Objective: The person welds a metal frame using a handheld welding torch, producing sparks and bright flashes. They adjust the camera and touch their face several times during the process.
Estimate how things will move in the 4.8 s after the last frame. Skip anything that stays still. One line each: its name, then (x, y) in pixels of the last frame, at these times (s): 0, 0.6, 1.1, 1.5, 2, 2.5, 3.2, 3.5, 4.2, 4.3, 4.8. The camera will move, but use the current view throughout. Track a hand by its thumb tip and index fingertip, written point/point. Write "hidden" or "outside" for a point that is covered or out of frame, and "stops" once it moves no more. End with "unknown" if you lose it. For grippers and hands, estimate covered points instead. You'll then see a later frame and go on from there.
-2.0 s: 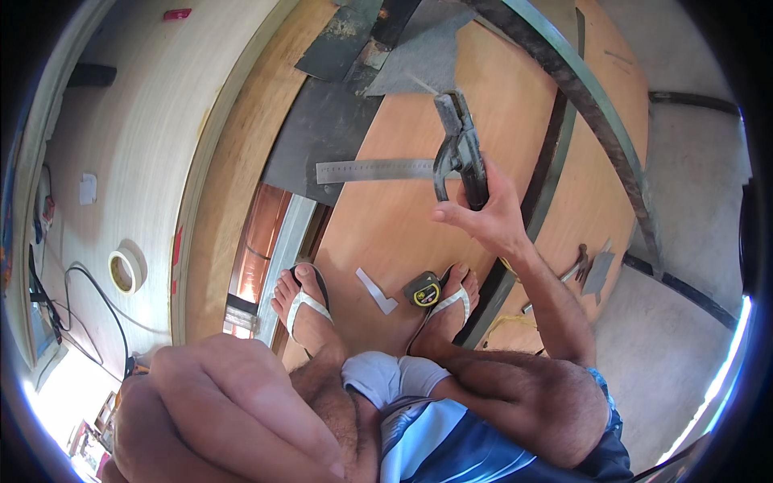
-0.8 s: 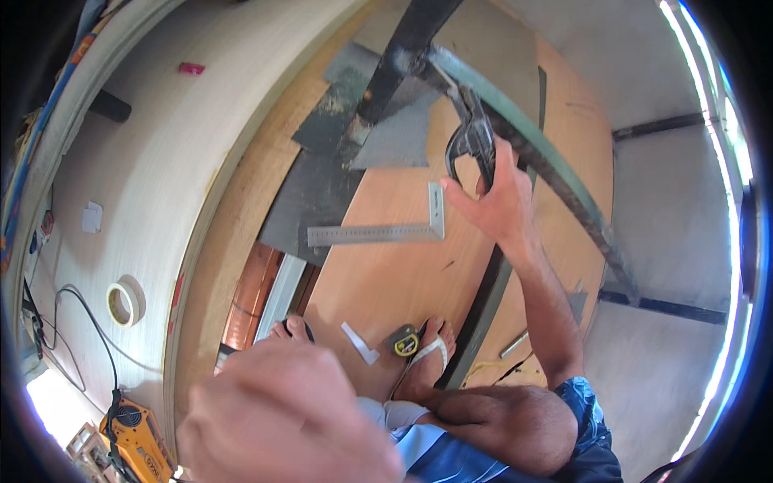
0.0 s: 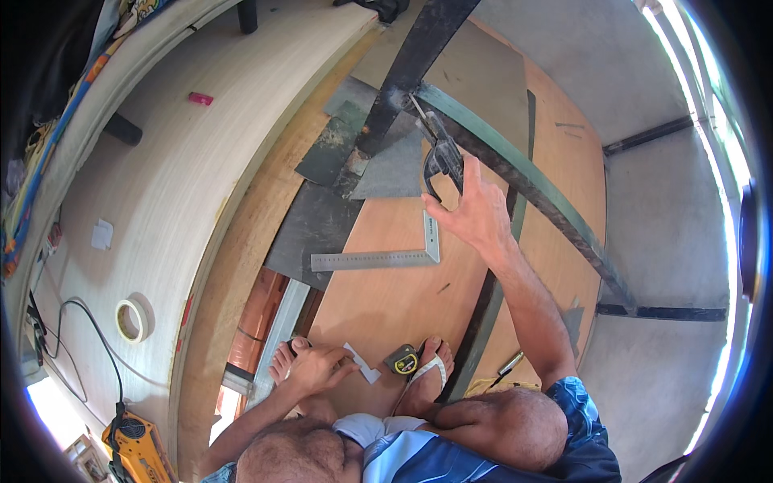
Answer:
left hand: (355, 368)/(348, 356) (352, 369)/(345, 360) (351, 364)/(342, 357) (351, 364)/(341, 357) (352, 364)/(340, 358) (349, 365)/(342, 359) (355, 365)/(333, 367) (350, 367)/(335, 368) (348, 369)/(328, 375) stops

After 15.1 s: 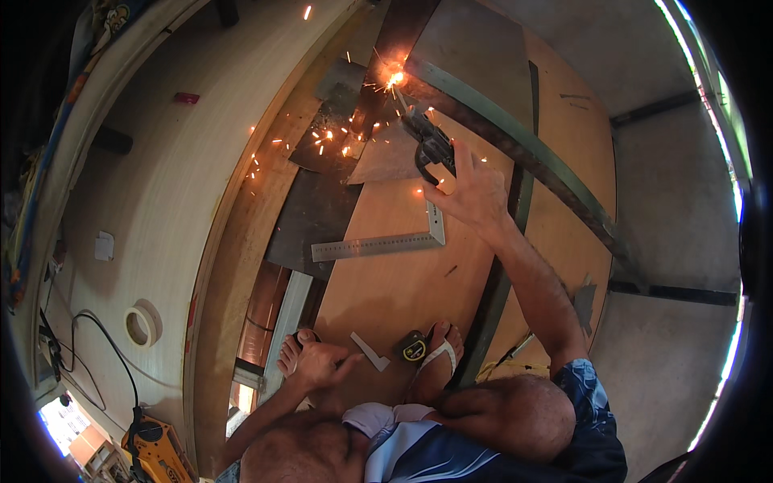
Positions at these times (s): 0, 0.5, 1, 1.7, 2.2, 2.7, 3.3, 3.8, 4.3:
black welding electrode holder with rod: (434, 142) (436, 134) (437, 160) (439, 200) (441, 216) (438, 198) (433, 139) stops
left hand: (360, 358)/(338, 366) (359, 358)/(337, 366) (359, 358)/(337, 366) (363, 392)/(390, 362) outside/(471, 412) outside/(496, 407) (372, 379)/(364, 370) (373, 380)/(354, 374) (373, 379)/(350, 376)
right hand: (430, 185)/(454, 141) (430, 176)/(456, 138) (429, 174)/(454, 135) (418, 245)/(443, 210) (417, 257)/(440, 229) (421, 238)/(446, 202) (432, 176)/(455, 146) stops

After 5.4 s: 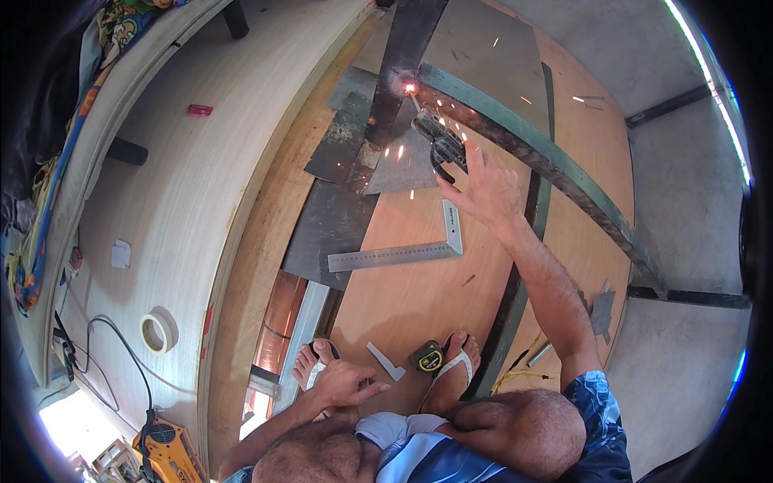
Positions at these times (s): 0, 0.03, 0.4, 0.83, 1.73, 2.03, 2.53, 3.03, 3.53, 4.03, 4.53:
black welding electrode holder with rod: (446, 144) (446, 142) (441, 144) (429, 175) (443, 156) (443, 146) (448, 153) (445, 145) (442, 147) stops
right hand: (445, 182)/(469, 144) (445, 182)/(469, 144) (435, 185)/(463, 152) (429, 213)/(449, 179) (441, 198)/(465, 158) (442, 183)/(463, 156) (439, 184)/(461, 147) (442, 185)/(465, 149) (439, 186)/(461, 150) stops

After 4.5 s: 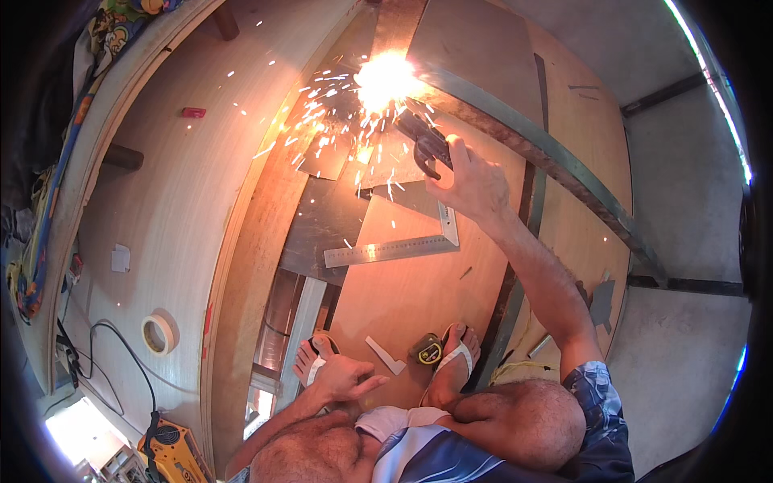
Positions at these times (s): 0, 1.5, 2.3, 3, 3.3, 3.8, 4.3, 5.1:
black welding electrode holder with rod: (430, 141) (433, 142) (433, 141) (431, 139) (431, 139) (431, 141) (455, 155) (503, 187)
right hand: (431, 180)/(449, 144) (435, 178)/(453, 147) (435, 176)/(455, 140) (435, 176)/(452, 146) (433, 175)/(450, 141) (434, 179)/(450, 144) (431, 173)/(444, 137) (467, 228)/(496, 197)

